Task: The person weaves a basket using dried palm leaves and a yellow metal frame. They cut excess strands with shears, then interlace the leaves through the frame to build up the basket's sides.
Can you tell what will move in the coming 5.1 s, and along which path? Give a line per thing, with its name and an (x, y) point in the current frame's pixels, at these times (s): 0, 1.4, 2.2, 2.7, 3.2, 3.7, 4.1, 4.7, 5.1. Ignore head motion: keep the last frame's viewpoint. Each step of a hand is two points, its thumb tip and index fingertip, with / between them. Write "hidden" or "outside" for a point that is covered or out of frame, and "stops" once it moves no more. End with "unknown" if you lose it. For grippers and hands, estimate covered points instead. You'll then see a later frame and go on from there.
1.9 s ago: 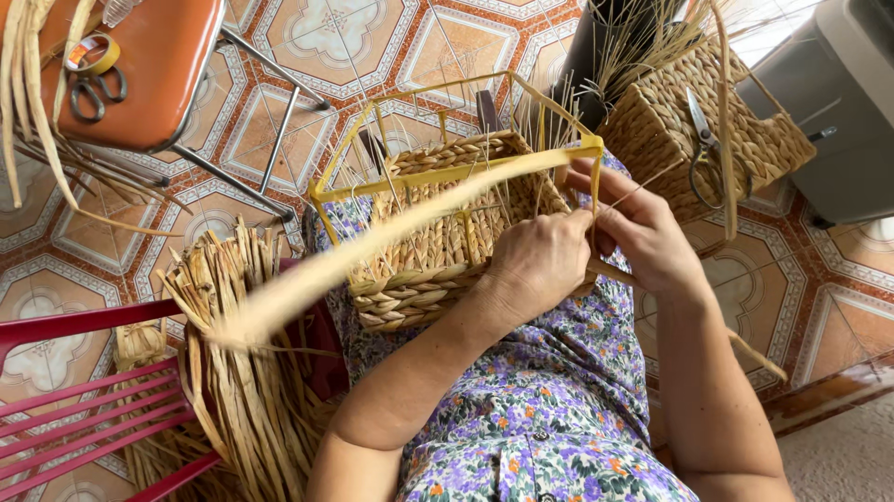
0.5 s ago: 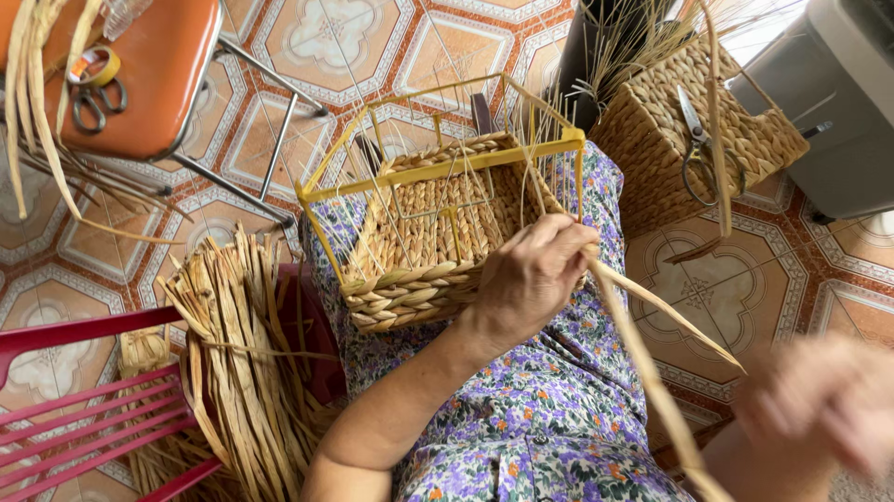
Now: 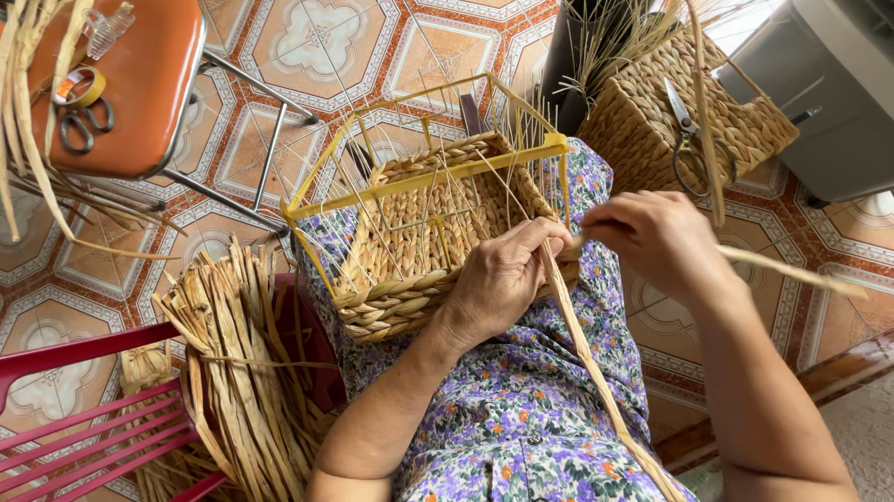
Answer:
partly woven basket with yellow metal frame: (436, 230) (428, 220) (435, 216) (430, 217) (440, 215) stops
long dried palm weaving strand: (594, 370) (588, 363) (584, 365) (486, 290) (478, 258) (481, 267) (483, 274) (486, 286) (332, 342)
short dried palm weaving strand: (761, 262) (545, 167) (475, 372) (489, 397) (474, 367) (500, 255) (522, 187) (383, 301) (375, 296)
left hand: (561, 244)/(563, 238) (516, 261)/(508, 248) (526, 253)/(534, 221) (536, 265)/(536, 224) (451, 253)/(446, 258) (488, 270)/(493, 263) (507, 239)/(521, 208) (460, 275)/(462, 262) (468, 282)/(472, 270)
right hand: (583, 233)/(583, 219) (553, 259)/(553, 226) (557, 222)/(558, 208) (542, 227)/(541, 211) (553, 223)/(556, 218) (543, 252)/(531, 225) (545, 232)/(545, 222) (538, 222)/(540, 220) (551, 254)/(543, 233)

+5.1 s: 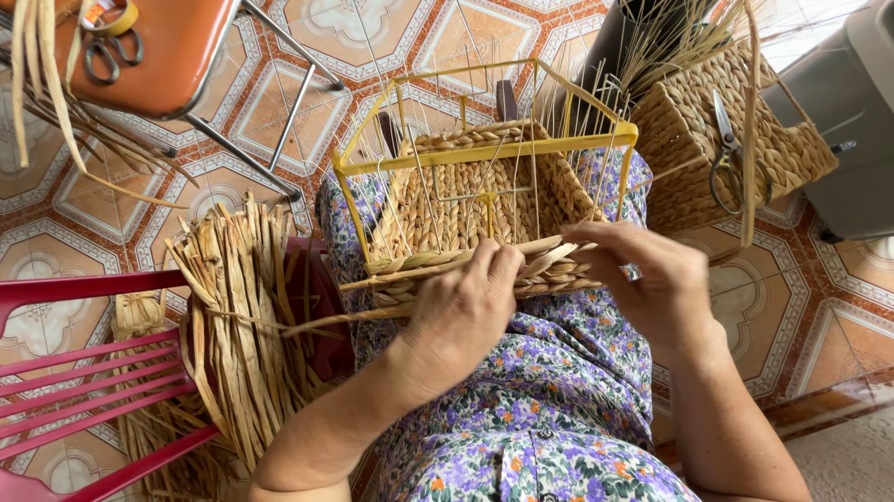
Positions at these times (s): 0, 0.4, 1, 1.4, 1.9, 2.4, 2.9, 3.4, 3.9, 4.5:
long dried palm weaving strand: (356, 317) (452, 194) (366, 312) (351, 343) (457, 237) (560, 135) (495, 279) (406, 264) (457, 119) (600, 154)
short dried palm weaving strand: (405, 275) (383, 278) (386, 334) (370, 313) (347, 281) (359, 279) (369, 278) (406, 296) (437, 313) (474, 334)
left hand: (499, 271)/(505, 259) (555, 282)/(530, 263) (509, 264)/(503, 230) (509, 284)/(502, 243) (476, 257)/(491, 234) (552, 271)/(548, 259) (498, 317)/(479, 247) (383, 272)/(382, 248) (482, 285)/(481, 270) (482, 241)/(477, 242)
right hand: (592, 251)/(587, 228) (551, 237)/(553, 225) (548, 244)/(541, 229) (538, 235)/(546, 222) (528, 259)/(523, 237) (541, 229)/(547, 222) (524, 230)/(527, 223) (499, 254)/(497, 233) (513, 233)/(519, 219) (480, 279)/(495, 244)

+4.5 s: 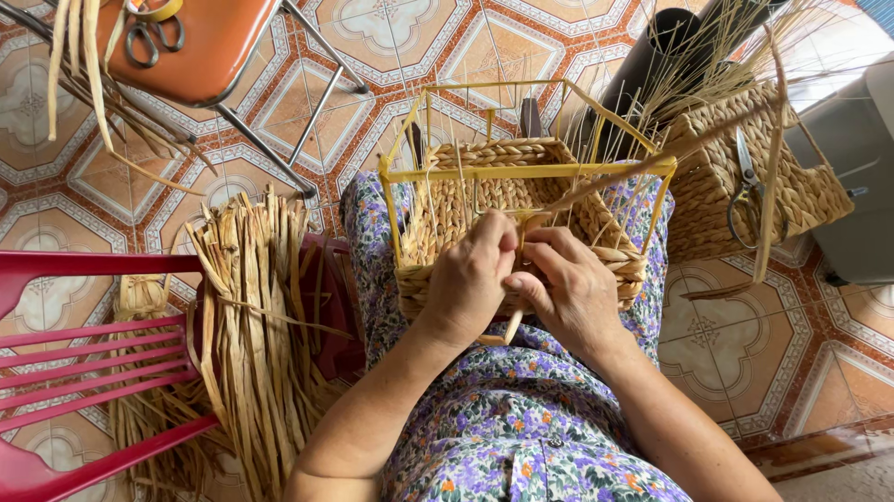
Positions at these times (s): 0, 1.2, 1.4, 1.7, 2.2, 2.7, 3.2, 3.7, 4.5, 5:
partly woven basket with yellow metal frame: (520, 209) (517, 201) (536, 201) (534, 207) (520, 211) (529, 216) (527, 215) (532, 205) (527, 210) (526, 210)
long dried palm weaving strand: (650, 163) (386, 237) (335, 255) (335, 255) (335, 255) (353, 291) (277, 357) (353, 387) (456, 303) (291, 347)
short dried palm weaving strand: (513, 328) (458, 291) (458, 291) (458, 291) (458, 291) (455, 273) (453, 257) (543, 197) (460, 278) (465, 276)
left hand: (509, 242)/(505, 242) (331, 265)/(326, 276) (336, 293)/(345, 238) (446, 333)/(406, 264) (432, 349)/(413, 301) (519, 302)/(522, 244) (435, 288)/(466, 251) (510, 260)/(509, 261) (442, 287)/(441, 269) (440, 286)/(451, 260)
right hand: (507, 278)/(522, 246) (645, 259)/(637, 224) (663, 259)/(655, 222) (671, 257)/(660, 227) (660, 243)/(670, 219) (546, 250)/(544, 219) (511, 265)/(511, 247) (545, 241)/(543, 232) (516, 247)/(518, 244) (496, 282)/(490, 254)

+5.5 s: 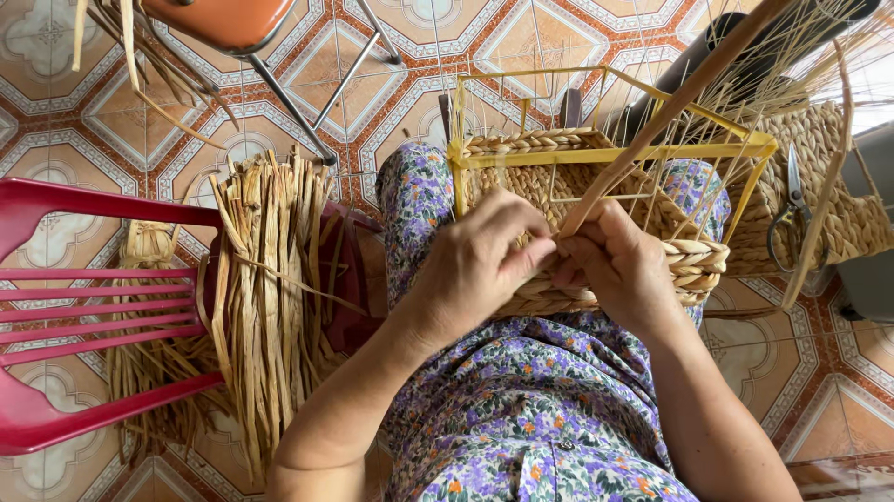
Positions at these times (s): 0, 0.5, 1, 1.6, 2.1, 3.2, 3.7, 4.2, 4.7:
partly woven basket with yellow metal frame: (594, 202) (591, 193) (592, 200) (583, 199) (549, 206) (579, 186) (590, 219) (590, 200) (599, 200)
long dried palm weaving strand: (670, 112) (373, 273) (331, 260) (366, 324) (460, 274) (330, 350) stops
short dried palm weaving strand: (508, 281) (499, 304) (484, 259) (490, 248) (466, 285) (468, 255) (468, 255) hidden hidden
brownish dried palm strand: hidden hidden hidden hidden hidden (73, 306) (194, 361) (310, 328) (314, 322)
left hand: (554, 251)/(543, 233) (466, 275)/(461, 263) (482, 266)/(477, 253) (524, 274)/(533, 272) (462, 281)/(456, 270) outside (480, 323)/(490, 284) (482, 290)/(485, 264) (507, 275)/(501, 256)
right hand: (568, 238)/(567, 230) (546, 239)/(550, 233) (521, 267)/(515, 244) (522, 245)/(516, 234) (512, 239)/(515, 237) (665, 251)/(657, 251) (569, 336)/(584, 312) (572, 259)/(566, 224) (542, 280)/(547, 272)

